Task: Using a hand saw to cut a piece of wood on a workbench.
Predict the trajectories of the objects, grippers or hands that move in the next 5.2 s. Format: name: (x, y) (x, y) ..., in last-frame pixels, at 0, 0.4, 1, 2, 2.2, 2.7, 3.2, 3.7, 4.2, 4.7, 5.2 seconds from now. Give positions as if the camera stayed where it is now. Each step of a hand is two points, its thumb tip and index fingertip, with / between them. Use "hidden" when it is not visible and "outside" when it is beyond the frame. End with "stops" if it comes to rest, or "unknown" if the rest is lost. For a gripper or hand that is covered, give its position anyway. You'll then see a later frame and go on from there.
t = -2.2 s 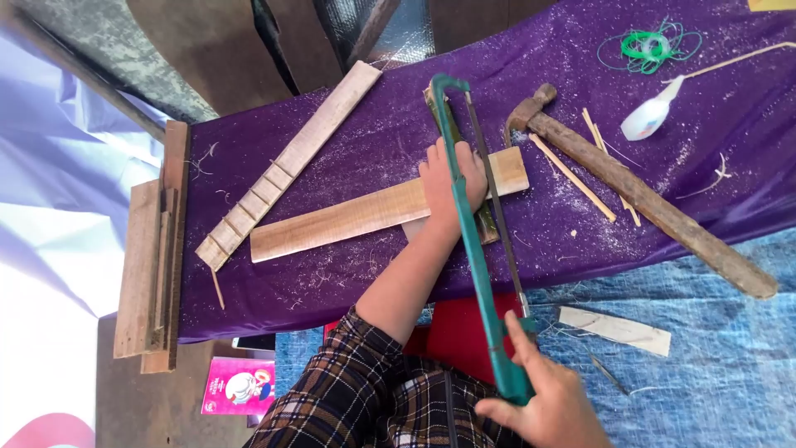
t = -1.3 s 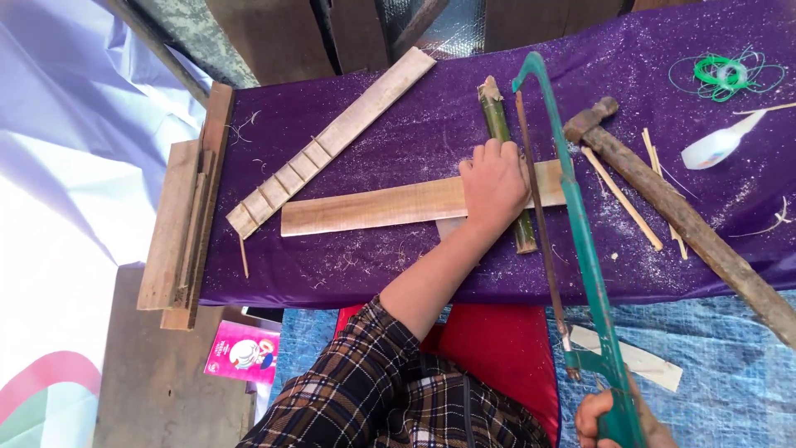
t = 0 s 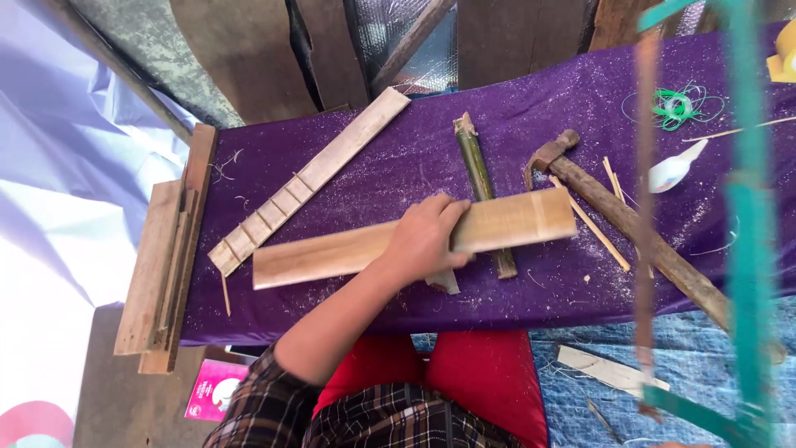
green-framed hacksaw: hidden (584, 261) (532, 273) (513, 262) (514, 248) (514, 280) (518, 221) (517, 271) (529, 213) (529, 274) (515, 211)
plain light wooden plank: (417, 240) (417, 227) stops
left hand: (462, 260)/(468, 204) (486, 251)/(491, 185) (509, 184)/(504, 194) (511, 184)/(504, 191) (509, 184)/(502, 184) (511, 183)/(503, 193) stops

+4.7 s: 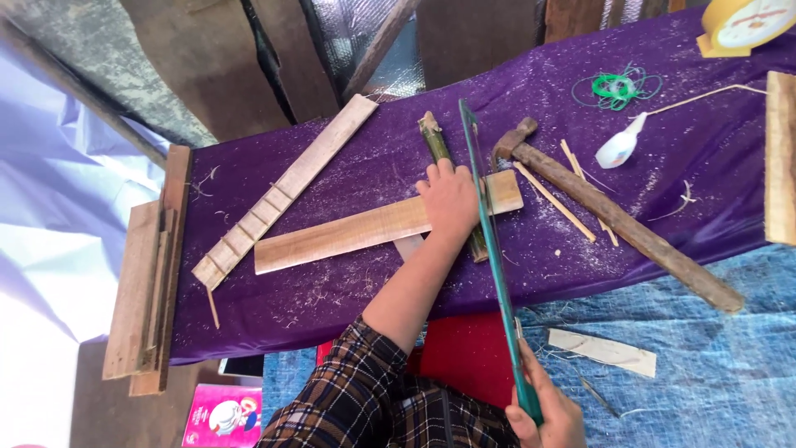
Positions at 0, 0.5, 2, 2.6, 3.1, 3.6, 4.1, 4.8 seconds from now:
green-framed hacksaw: (494, 255) (474, 197) (484, 230) (487, 255) (471, 183) (489, 250) (477, 202) (468, 177)
right hand: (514, 401)/(525, 341) (483, 317)/(498, 269) (502, 360)/(510, 307) (505, 399)/(520, 337) (481, 287)/(493, 245) (512, 382)/(520, 324) (494, 317)/(501, 266) (477, 285)/(490, 243)

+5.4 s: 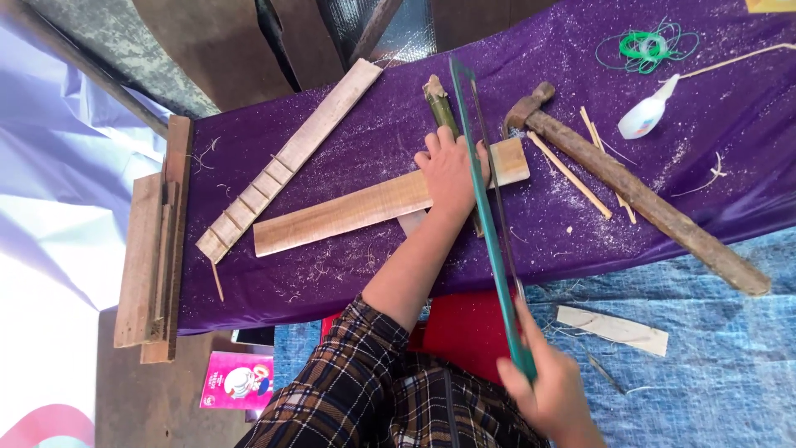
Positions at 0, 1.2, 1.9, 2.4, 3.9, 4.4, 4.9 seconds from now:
green-framed hacksaw: (486, 221) (510, 134) (581, 135) (565, 141) (561, 134) (515, 196) (483, 238)
plain light wooden plank: (392, 199) (388, 198) (396, 192) (380, 218) (391, 213) stops
left hand: (479, 143)/(465, 159) (463, 149)/(459, 158) (428, 225)/(405, 163) (382, 245)/(369, 192) (475, 166)/(466, 171) (478, 168)/(469, 170) (470, 168)/(471, 171)
right hand: (502, 358)/(518, 298) (547, 258)/(534, 251) (563, 266)/(598, 233) (538, 271)/(582, 230) (535, 266)/(580, 226) (529, 344)/(544, 302) (522, 366)/(528, 390)

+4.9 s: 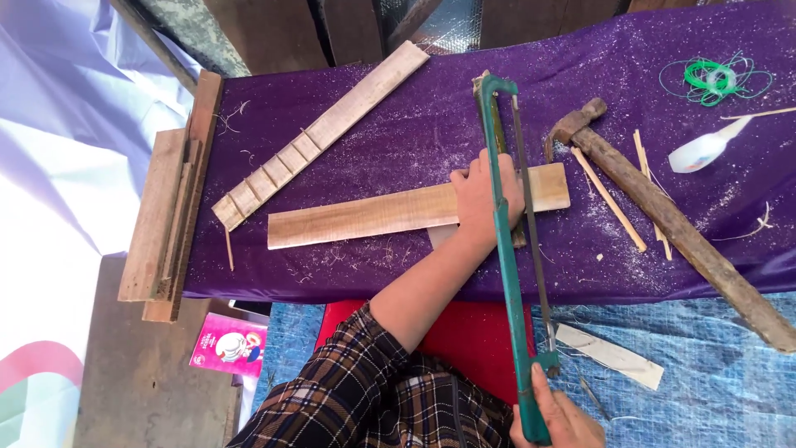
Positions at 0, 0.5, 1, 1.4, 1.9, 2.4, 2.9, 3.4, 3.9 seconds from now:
green-framed hacksaw: (507, 251) (523, 264) (525, 265) (517, 205) (518, 239) (512, 184) (517, 226) (522, 259) (534, 250)
right hand: (526, 387)/(530, 413) (524, 429)/(554, 371) (527, 422)/(560, 367) (515, 340)/(541, 292) (512, 387)/(549, 334) (508, 312)/(535, 265) (510, 366)/(544, 311) (519, 414)/(550, 357) (538, 400)/(563, 337)

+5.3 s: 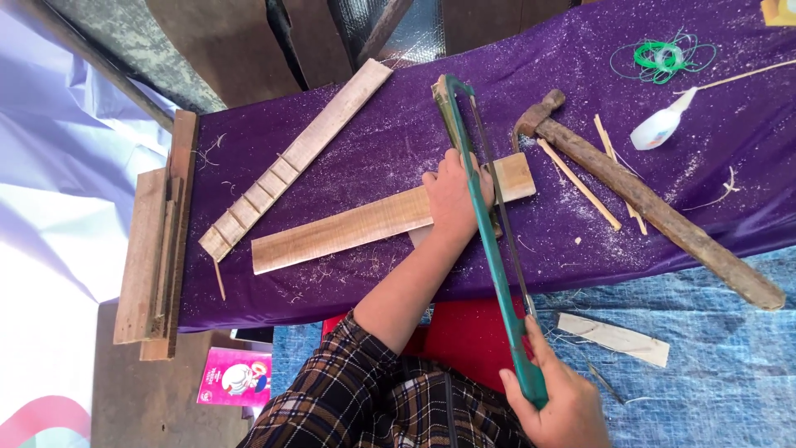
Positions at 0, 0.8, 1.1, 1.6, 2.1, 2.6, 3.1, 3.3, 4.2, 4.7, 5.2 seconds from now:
green-framed hacksaw: (488, 236) (487, 252) (488, 262) (491, 237) (477, 197) (483, 216) (483, 206) (475, 192) (475, 190) (489, 245) (470, 179)
right hand: (504, 377)/(531, 319) (494, 395)/(527, 339) (496, 407)/(529, 353) (499, 375)/(527, 319) (485, 326)/(512, 273) (488, 355)/(518, 298) (490, 336)/(513, 281) (480, 317)/(506, 266) (478, 315)/(506, 262) (492, 387)/(524, 328) (473, 299)/(503, 247)

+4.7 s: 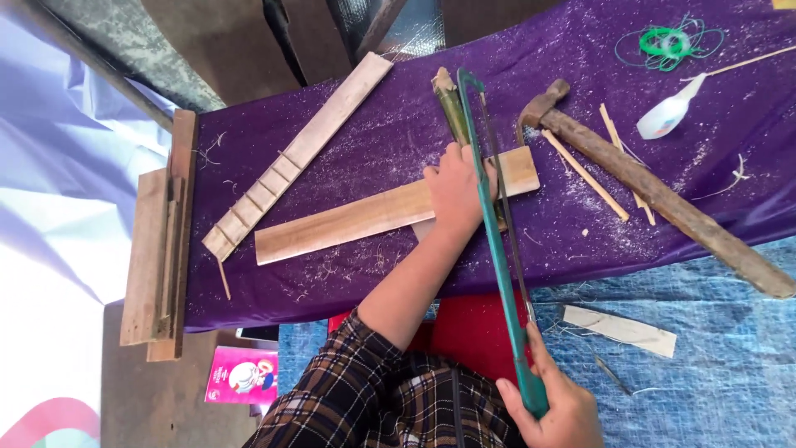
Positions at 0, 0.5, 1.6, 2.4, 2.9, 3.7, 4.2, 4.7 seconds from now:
green-framed hacksaw: (495, 239) (475, 172) (487, 253) (492, 241) (472, 179) (471, 171) (494, 238) (474, 177)
right hand: (501, 383)/(532, 322) (480, 294)/(509, 241) (485, 407)/(517, 343) (505, 408)/(521, 326) (473, 313)/(497, 252) (477, 299)/(499, 241) (513, 395)/(527, 316) (486, 307)/(505, 245)

